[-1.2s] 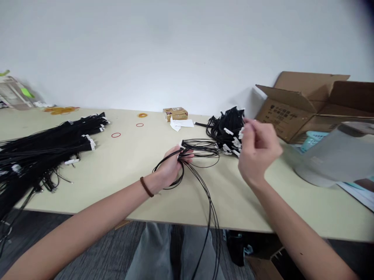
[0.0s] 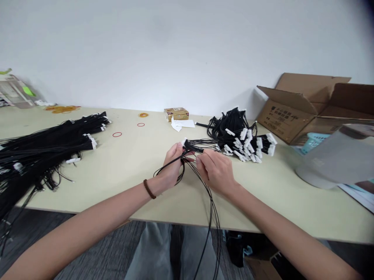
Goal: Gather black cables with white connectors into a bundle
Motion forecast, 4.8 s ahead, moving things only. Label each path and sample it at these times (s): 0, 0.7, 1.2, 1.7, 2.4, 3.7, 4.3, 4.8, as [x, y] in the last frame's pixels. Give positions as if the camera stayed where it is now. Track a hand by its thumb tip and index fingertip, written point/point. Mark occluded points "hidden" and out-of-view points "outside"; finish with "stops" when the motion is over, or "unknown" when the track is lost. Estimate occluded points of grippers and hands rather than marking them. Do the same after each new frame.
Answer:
left hand: [184, 142]/[190, 147] [185, 143]/[190, 150] [185, 144]/[189, 152] [186, 144]/[190, 152] [188, 145]/[189, 156] [191, 148]/[200, 147] [190, 145]/[197, 145] [179, 146]/[179, 146]
right hand: [199, 158]/[199, 164] [198, 157]/[200, 165] [198, 157]/[199, 166] [198, 157]/[199, 166] [197, 156]/[200, 162] [199, 160]/[195, 165] [201, 159]/[193, 158] [235, 137]/[231, 129]

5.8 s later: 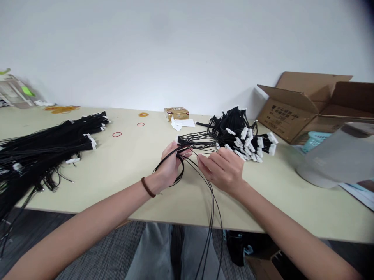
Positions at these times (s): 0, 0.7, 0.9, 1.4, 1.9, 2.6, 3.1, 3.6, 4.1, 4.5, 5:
black cable bundle with white connectors: [183, 149] [183, 148] [183, 148] [185, 151] [186, 153] [189, 155] [190, 155] [191, 155] [190, 154] [194, 153] [188, 153]
left hand: [179, 142]/[185, 144] [180, 142]/[185, 144] [179, 142]/[185, 143] [181, 143]/[185, 150] [184, 144]/[188, 151] [189, 146]/[191, 154] [191, 147]/[192, 155] [191, 147]/[192, 156] [190, 148]/[194, 152] [191, 150]/[193, 151] [189, 152]/[191, 151]
right hand: [199, 159]/[199, 160] [200, 161]/[197, 161] [200, 161]/[197, 163] [198, 160]/[198, 160] [198, 158]/[190, 153] [197, 157]/[195, 158] [197, 157]/[197, 159] [197, 158]/[196, 161] [199, 154]/[196, 152] [218, 143]/[215, 134] [197, 165]/[194, 160]

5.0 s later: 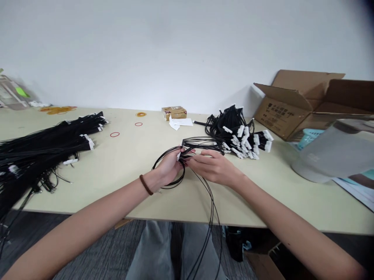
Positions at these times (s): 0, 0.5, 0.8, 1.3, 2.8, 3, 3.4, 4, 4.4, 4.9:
left hand: [187, 150]/[189, 150] [186, 151]/[187, 152] [180, 145]/[182, 147] [174, 141]/[180, 144] [179, 140]/[184, 147] [179, 140]/[184, 147] [181, 141]/[185, 148] [184, 143]/[188, 149] [192, 151]/[195, 152] [183, 143]/[186, 142]
right hand: [194, 164]/[192, 159] [194, 162]/[188, 166] [198, 153]/[190, 153] [223, 137]/[218, 135] [194, 156]/[196, 163] [194, 156]/[196, 163] [195, 156]/[196, 163] [196, 152]/[199, 153] [222, 136]/[219, 135] [198, 160]/[196, 163]

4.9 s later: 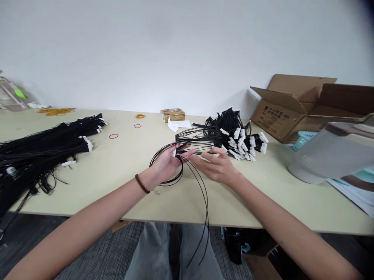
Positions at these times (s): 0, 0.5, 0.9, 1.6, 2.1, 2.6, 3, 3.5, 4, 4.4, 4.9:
left hand: [181, 145]/[184, 144] [180, 144]/[184, 144] [177, 143]/[180, 145] [181, 144]/[187, 145] [184, 145]/[188, 146] [182, 145]/[188, 149] [183, 147]/[189, 151] [183, 145]/[188, 151] [187, 147]/[189, 155] [185, 147]/[188, 151] [175, 142]/[179, 142]
right hand: [196, 162]/[193, 164] [193, 163]/[186, 161] [245, 127]/[236, 125] [194, 158]/[194, 159] [194, 158]/[194, 159] [194, 156]/[191, 156] [194, 153]/[193, 154] [194, 157]/[190, 156] [194, 157]/[192, 157] [194, 156]/[188, 154] [194, 160]/[186, 159]

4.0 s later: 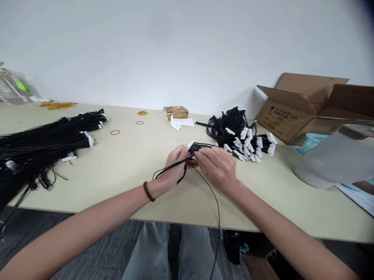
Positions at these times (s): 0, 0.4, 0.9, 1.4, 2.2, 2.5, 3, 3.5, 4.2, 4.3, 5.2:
black cable bundle with white connectors: [191, 153] [189, 151] [180, 144] [179, 145] [183, 147] [183, 147] [183, 147] [183, 147] [184, 149] stops
left hand: [191, 146]/[193, 154] [189, 146]/[193, 150] [179, 140]/[183, 141] [175, 137]/[177, 142] [179, 137]/[181, 146] stops
right hand: [199, 157]/[196, 156] [199, 156]/[193, 153] [198, 159]/[190, 158] [231, 135]/[226, 135] [198, 155]/[195, 157] [199, 154]/[197, 156] [197, 157]/[196, 161] [197, 157]/[196, 162] [197, 154]/[197, 161] [197, 154]/[197, 161] [197, 155]/[199, 164]

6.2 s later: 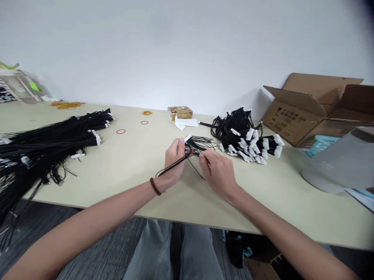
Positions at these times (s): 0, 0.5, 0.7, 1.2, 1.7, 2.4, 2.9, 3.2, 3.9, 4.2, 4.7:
black cable bundle with white connectors: [189, 149] [189, 149] [189, 149] [190, 150] [193, 150] [193, 155] [194, 156] [196, 158] [216, 145] [224, 139] [235, 130]
left hand: [185, 139]/[186, 149] [185, 139]/[187, 149] [186, 139]/[186, 149] [188, 139]/[189, 148] [191, 141]/[193, 148] [194, 145]/[193, 154] [194, 144]/[194, 153] [196, 146]/[194, 148] [196, 153]/[202, 152] [201, 164]/[200, 159] [194, 152]/[196, 136]
right hand: [202, 156]/[202, 164] [201, 156]/[201, 163] [202, 156]/[201, 164] [199, 155]/[201, 162] [200, 155]/[201, 162] [200, 154]/[196, 157] [202, 152]/[197, 154] [197, 155]/[199, 143] [253, 122]/[248, 117] [296, 107]/[291, 104] [315, 87]/[313, 84]

